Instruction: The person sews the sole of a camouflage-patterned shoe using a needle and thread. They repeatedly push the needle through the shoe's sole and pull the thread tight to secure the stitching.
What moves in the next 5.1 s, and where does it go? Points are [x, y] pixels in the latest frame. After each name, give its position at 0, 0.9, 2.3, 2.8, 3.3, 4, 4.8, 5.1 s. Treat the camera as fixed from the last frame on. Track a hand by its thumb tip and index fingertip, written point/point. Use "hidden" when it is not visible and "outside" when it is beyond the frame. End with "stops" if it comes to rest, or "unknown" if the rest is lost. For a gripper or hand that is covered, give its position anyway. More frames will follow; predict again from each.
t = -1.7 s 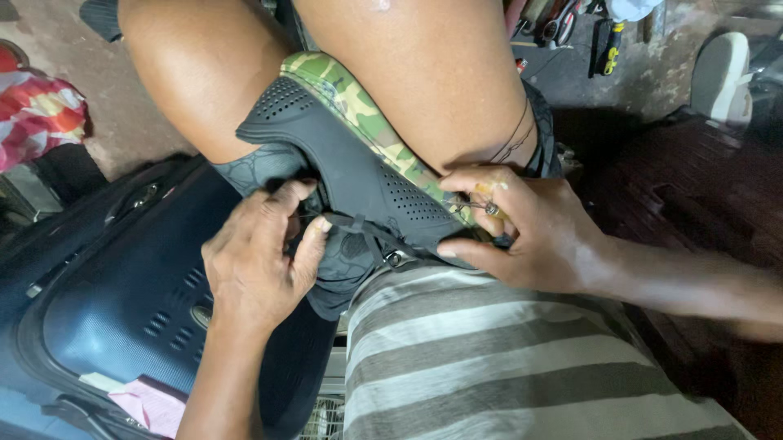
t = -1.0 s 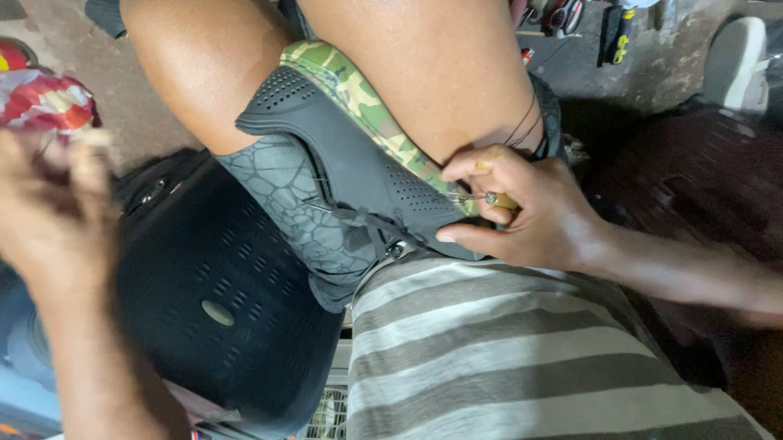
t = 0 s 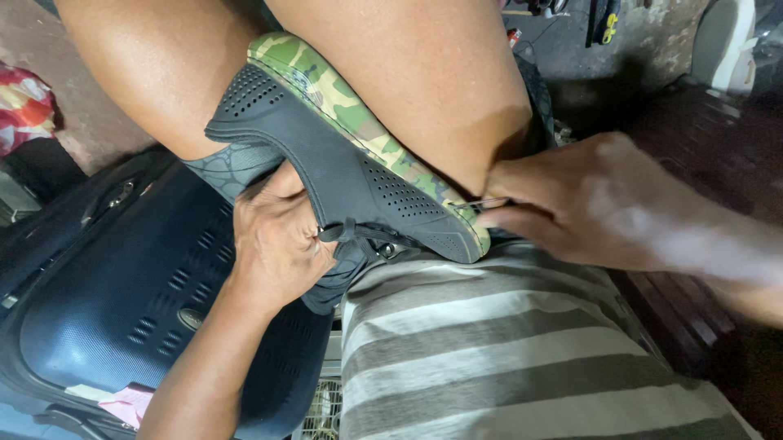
sewing awl with yellow handle: [492, 203] [439, 214] [478, 197] [478, 198] [473, 192] [488, 184] [489, 186] [474, 191]
left hand: [344, 209]/[352, 197] [356, 216]/[363, 196] [376, 216]/[383, 216] [377, 220]/[382, 216] [390, 220]/[373, 228] [279, 235]/[246, 184] [305, 189]/[308, 192] [338, 222]/[360, 207]
right hand: [493, 226]/[499, 207] [411, 232]/[435, 228] [512, 213]/[463, 188] [506, 222]/[462, 184] [495, 224]/[490, 198] [478, 203]/[489, 181] [480, 200]/[480, 181] [473, 203]/[482, 192]

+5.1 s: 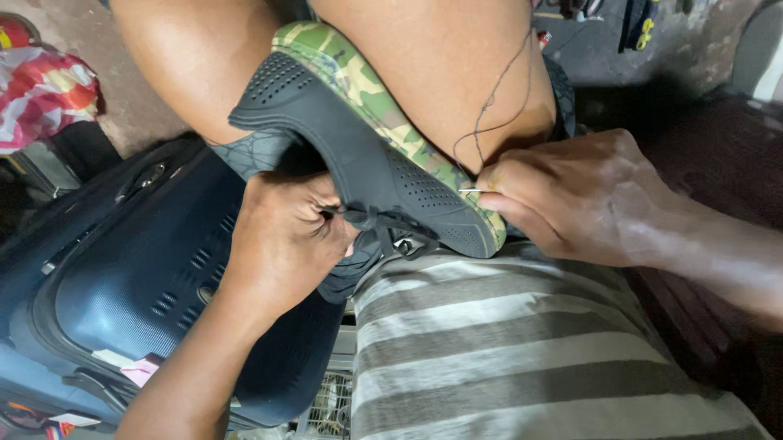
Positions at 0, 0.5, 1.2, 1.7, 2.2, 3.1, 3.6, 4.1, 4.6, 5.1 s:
black shoe with camouflage sole: [367, 141] [362, 147] [366, 140] [362, 145] [367, 146] [351, 138] [348, 137] [347, 134] [331, 136] [348, 135]
sewing awl with yellow handle: [487, 191] [465, 196] [475, 185] [493, 174] [493, 178] [555, 168] [532, 167] [494, 187] [538, 193] [513, 205]
black thread: [489, 108] [474, 110] [485, 106] [480, 107] [487, 111] [476, 108] [475, 108] [471, 108] [486, 108] [472, 149]
left hand: [351, 215]/[373, 202] [368, 232]/[367, 192] [376, 224]/[372, 186] [375, 234]/[374, 225] [378, 223]/[378, 210] [480, 236]/[469, 202] [426, 217]/[423, 186] [437, 208]/[436, 198] [379, 221]/[384, 144] [485, 261]/[431, 110]
right hand: [485, 203]/[495, 193] [480, 204]/[480, 192] [499, 194]/[495, 182] [479, 211]/[533, 172] [488, 194]/[538, 166] [535, 199]/[612, 156] [498, 204]/[536, 160] [477, 260]/[484, 197] [509, 227]/[512, 212] [512, 156]/[484, 136]

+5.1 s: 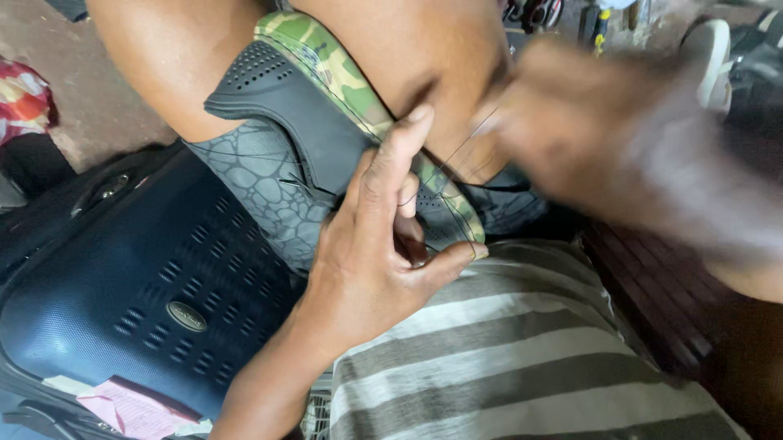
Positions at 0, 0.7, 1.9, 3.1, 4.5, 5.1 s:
black shoe with camouflage sole: [336, 132] [327, 134] [339, 147] stops
sewing awl with yellow handle: [496, 203] [467, 219] [472, 184] [481, 201] hidden [467, 200]
black thread: [455, 152] [466, 134] hidden hidden [475, 160] [492, 119]
right hand: [493, 156]/[467, 136] [499, 203]/[474, 184] [425, 228]/[433, 164] [478, 220]/[492, 201] [559, 104]/[529, 120] [489, 208]/[447, 185]

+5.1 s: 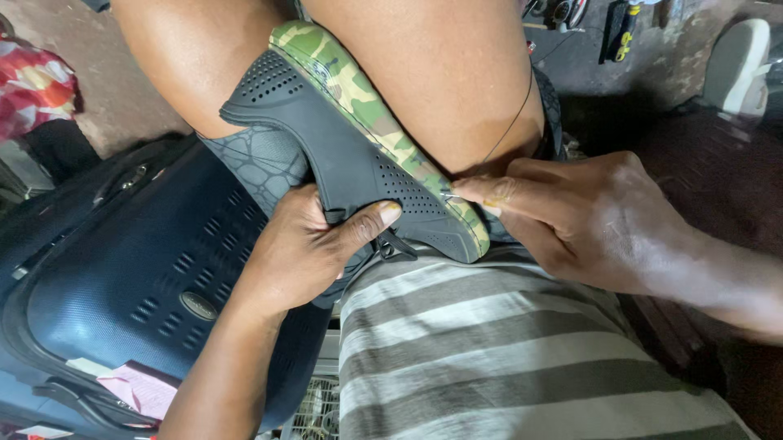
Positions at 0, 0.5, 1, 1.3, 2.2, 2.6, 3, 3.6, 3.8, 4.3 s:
sewing awl with yellow handle: [482, 202] [477, 200] [461, 184] [472, 182] [502, 175] [494, 177] [461, 187] [447, 189] [445, 192] hidden
black thread: [511, 122] [511, 122] [511, 122] [511, 122] [312, 205] [278, 211] [516, 105] [505, 114] [506, 116] [509, 81]
left hand: [390, 214]/[391, 214] [391, 211]/[390, 205] [395, 209]/[395, 209] [402, 204]/[396, 209] [310, 225]/[282, 185] [170, 187]/[208, 207] [341, 178]/[351, 168] [353, 214]/[359, 206] [353, 220]/[356, 185] [349, 223]/[345, 175]
right hand: [504, 210]/[462, 186] [505, 217]/[459, 182] [519, 227]/[476, 174] [454, 195]/[458, 170] [489, 191]/[485, 172] [478, 189]/[475, 172] [472, 198]/[473, 186] [471, 199]/[460, 180] [472, 198]/[461, 181] [485, 172]/[495, 159]

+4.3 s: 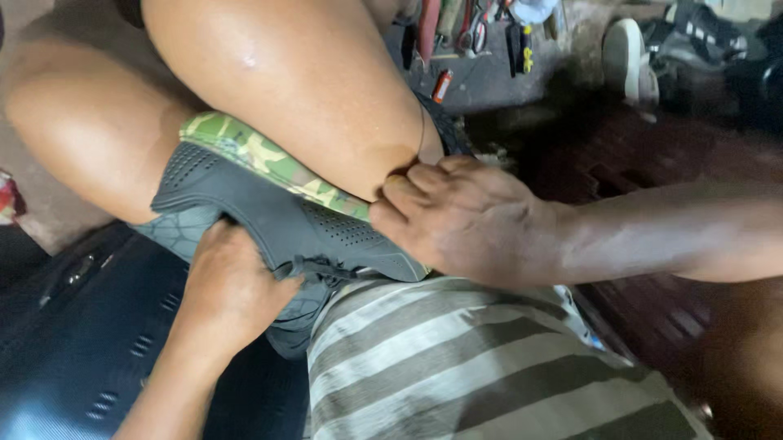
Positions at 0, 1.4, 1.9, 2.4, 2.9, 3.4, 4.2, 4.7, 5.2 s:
black shoe with camouflage sole: [288, 202] [226, 166] hidden hidden hidden [262, 200] [335, 191] [328, 189] [298, 194]
sewing awl with yellow handle: hidden hidden hidden hidden hidden [398, 218] [427, 203] [424, 204] [405, 210]
black thread: [421, 128] hidden hidden hidden hidden [385, 152] [410, 147] [406, 142] [403, 136]
left hand: [300, 281]/[288, 237] [329, 203]/[327, 195] unknown
right hand: [407, 216]/[414, 203] [386, 273]/[372, 212] [338, 209]/[330, 192] [330, 188]/[319, 177] [413, 59]/[398, 26] [412, 217]/[386, 193] [395, 245]/[385, 183] [390, 244]/[380, 184] [371, 249]/[359, 200]

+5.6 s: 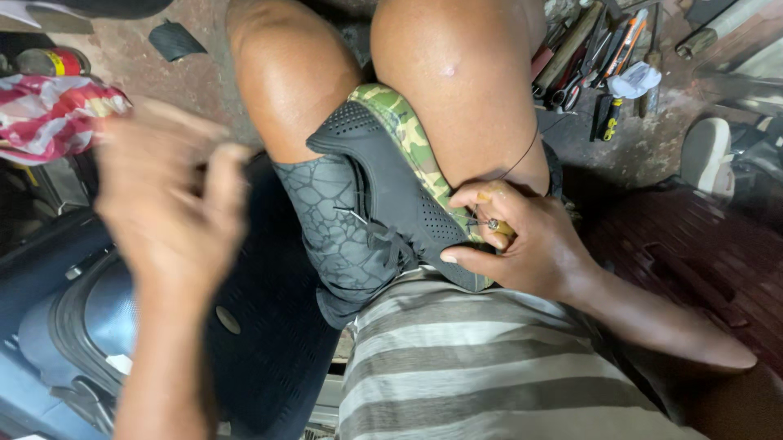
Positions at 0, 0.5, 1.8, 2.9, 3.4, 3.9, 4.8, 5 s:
black shoe with camouflage sole: [401, 183] [396, 179] [394, 177] [387, 179] [385, 177] [386, 175] [401, 182] [412, 183]
sewing awl with yellow handle: [493, 225] [503, 224] [460, 230] [481, 231] [483, 227] [471, 214] [474, 218] [486, 217]
black thread: [524, 154] [515, 151] hidden [498, 157] [498, 157] [498, 157] [247, 193] [519, 160]
left hand: [234, 158]/[216, 160] [373, 222]/[383, 191] [398, 251]/[397, 221] [412, 230]/[409, 247] [414, 230]/[412, 245] [418, 232]/[411, 250] [197, 200]/[197, 198] [320, 233]/[309, 187]
right hand: [448, 254]/[457, 200] [492, 279]/[493, 188] [430, 237]/[449, 233] [506, 235]/[479, 220] [509, 237]/[471, 210] [512, 253]/[483, 213] [479, 225]/[497, 219] [483, 223]/[504, 217]

